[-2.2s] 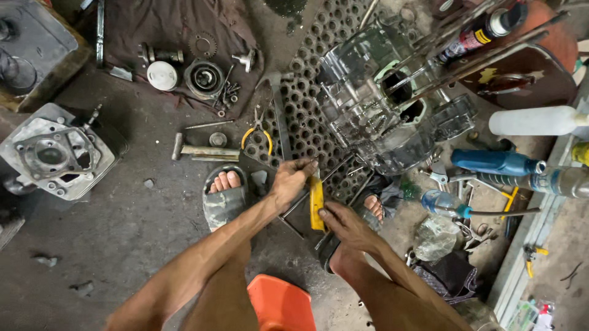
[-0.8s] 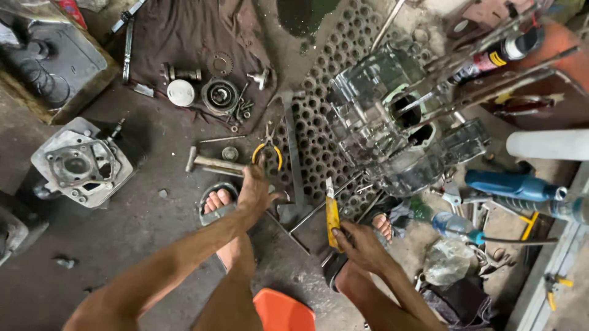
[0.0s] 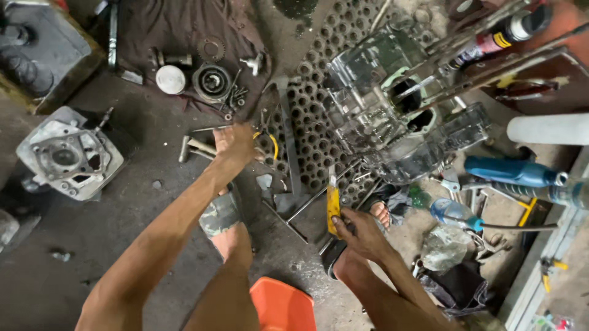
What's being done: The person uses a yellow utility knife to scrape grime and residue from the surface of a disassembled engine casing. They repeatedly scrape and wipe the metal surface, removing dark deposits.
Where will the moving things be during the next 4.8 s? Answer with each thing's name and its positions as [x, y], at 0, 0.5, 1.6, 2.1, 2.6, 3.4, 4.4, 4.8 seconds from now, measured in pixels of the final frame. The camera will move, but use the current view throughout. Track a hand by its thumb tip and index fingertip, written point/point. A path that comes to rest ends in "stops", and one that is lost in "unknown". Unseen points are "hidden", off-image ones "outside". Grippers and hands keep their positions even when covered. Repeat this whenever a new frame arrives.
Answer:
yellow utility knife: [333, 202] [376, 224] [382, 206] [383, 196] [385, 184] [389, 187] [391, 185] [392, 181]
metal timing chain: [385, 143] [385, 143] [375, 149] stops
left hand: [259, 159]/[246, 132] [281, 154]/[266, 152] [349, 160]/[350, 150] [350, 160]/[349, 151] [351, 157]/[352, 149] [351, 156]/[354, 147] [351, 155]/[352, 148] [352, 166]/[352, 158]
right hand: [334, 221]/[341, 228] [373, 236]/[391, 243] [383, 212]/[384, 184] [386, 208]/[385, 187] [386, 206]/[387, 184] [390, 205]/[392, 190] [390, 205]/[395, 191] [391, 195]/[394, 181]

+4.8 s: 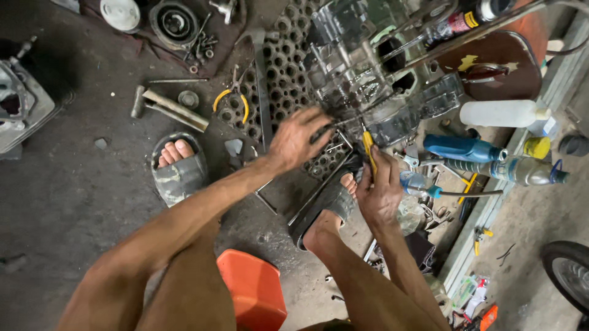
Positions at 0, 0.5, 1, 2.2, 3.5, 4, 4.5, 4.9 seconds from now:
yellow utility knife: [369, 149] [362, 147] [372, 155] [417, 164] [418, 119] [346, 188] [339, 193] [328, 169]
left hand: [330, 133]/[330, 124] [332, 156]/[336, 131] [329, 157]/[335, 130] [341, 122]/[334, 111] [284, 74]/[285, 77] [282, 4]/[272, 7] [246, 128]/[250, 128] [288, 189]/[290, 184]
right hand: [367, 163]/[371, 148] [366, 165]/[366, 150] [373, 166]/[376, 148] [415, 186]/[424, 166] [417, 134]/[431, 103] [361, 206]/[354, 180] [340, 214]/[339, 195] [320, 186]/[324, 168]

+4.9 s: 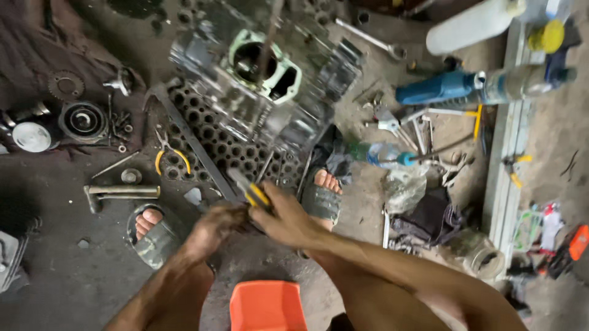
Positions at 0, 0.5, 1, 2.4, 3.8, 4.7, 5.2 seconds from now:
yellow utility knife: [254, 194] [275, 195] [270, 218] [253, 181] [268, 175] [261, 166] [232, 199]
left hand: [240, 220]/[245, 213] [213, 216]/[206, 193] [220, 161]/[254, 165] [81, 166]/[173, 143] [79, 126]/[79, 117] [156, 166]/[166, 150] [238, 186]/[240, 185]
right hand: [251, 215]/[256, 191] [269, 211]/[272, 200] [242, 200]/[249, 204] [252, 189]/[248, 166] [180, 198]/[186, 216] [263, 174]/[262, 158] [237, 193]/[228, 181]

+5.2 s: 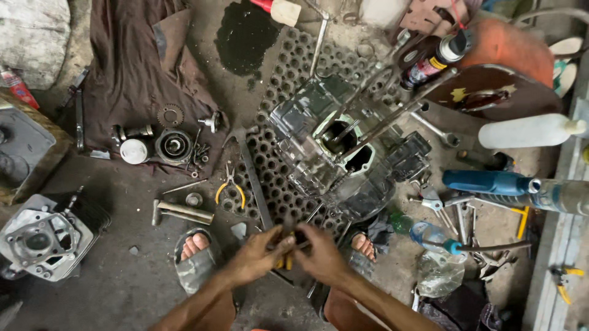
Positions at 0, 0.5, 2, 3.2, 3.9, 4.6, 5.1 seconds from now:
yellow utility knife: [285, 253] [260, 252] [259, 222] [262, 220] [264, 222] [289, 244] [303, 239]
left hand: [292, 241]/[291, 239] [261, 215]/[265, 229] [247, 190]/[251, 209] [252, 192]/[255, 210] [255, 192]/[248, 201] [279, 210]/[276, 223] [275, 167]/[273, 158]
right hand: [290, 247]/[284, 234] [399, 124]/[407, 109] [350, 118]/[357, 119] [346, 122]/[351, 114] [350, 122]/[353, 114] [305, 238]/[317, 210] [299, 248]/[300, 245]

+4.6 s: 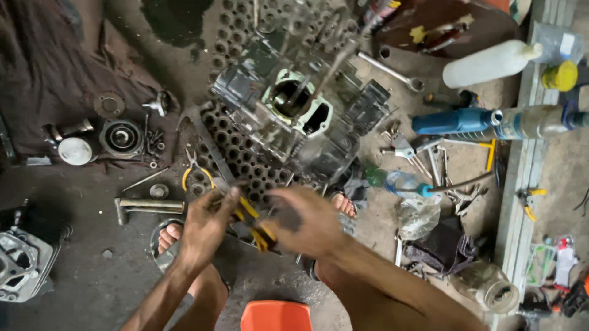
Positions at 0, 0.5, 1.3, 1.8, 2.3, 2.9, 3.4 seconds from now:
yellow utility knife: [251, 221] [270, 211] [274, 197] [275, 197] [279, 194] [284, 195] [296, 185]
metal engine casing with long studs: [298, 109] [298, 109] [285, 94] [251, 86] [218, 84] [209, 79] [258, 95]
left hand: [239, 187]/[241, 201] [212, 142]/[211, 132] [279, 29]/[265, 23] [205, 131]/[197, 131] [189, 195]/[183, 197] [217, 280]/[189, 263] outside
right hand: [266, 211]/[276, 181] [269, 222]/[272, 217] [273, 206]/[278, 194] [276, 203]/[279, 195] [280, 203]/[283, 192] [286, 205]/[290, 203] [302, 180]/[304, 177]

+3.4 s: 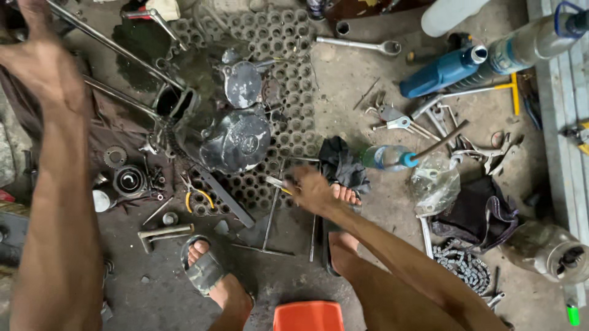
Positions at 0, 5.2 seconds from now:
left hand: outside [28, 37]/[16, 35]
right hand: [285, 179]/[290, 175] [279, 95]/[267, 93]

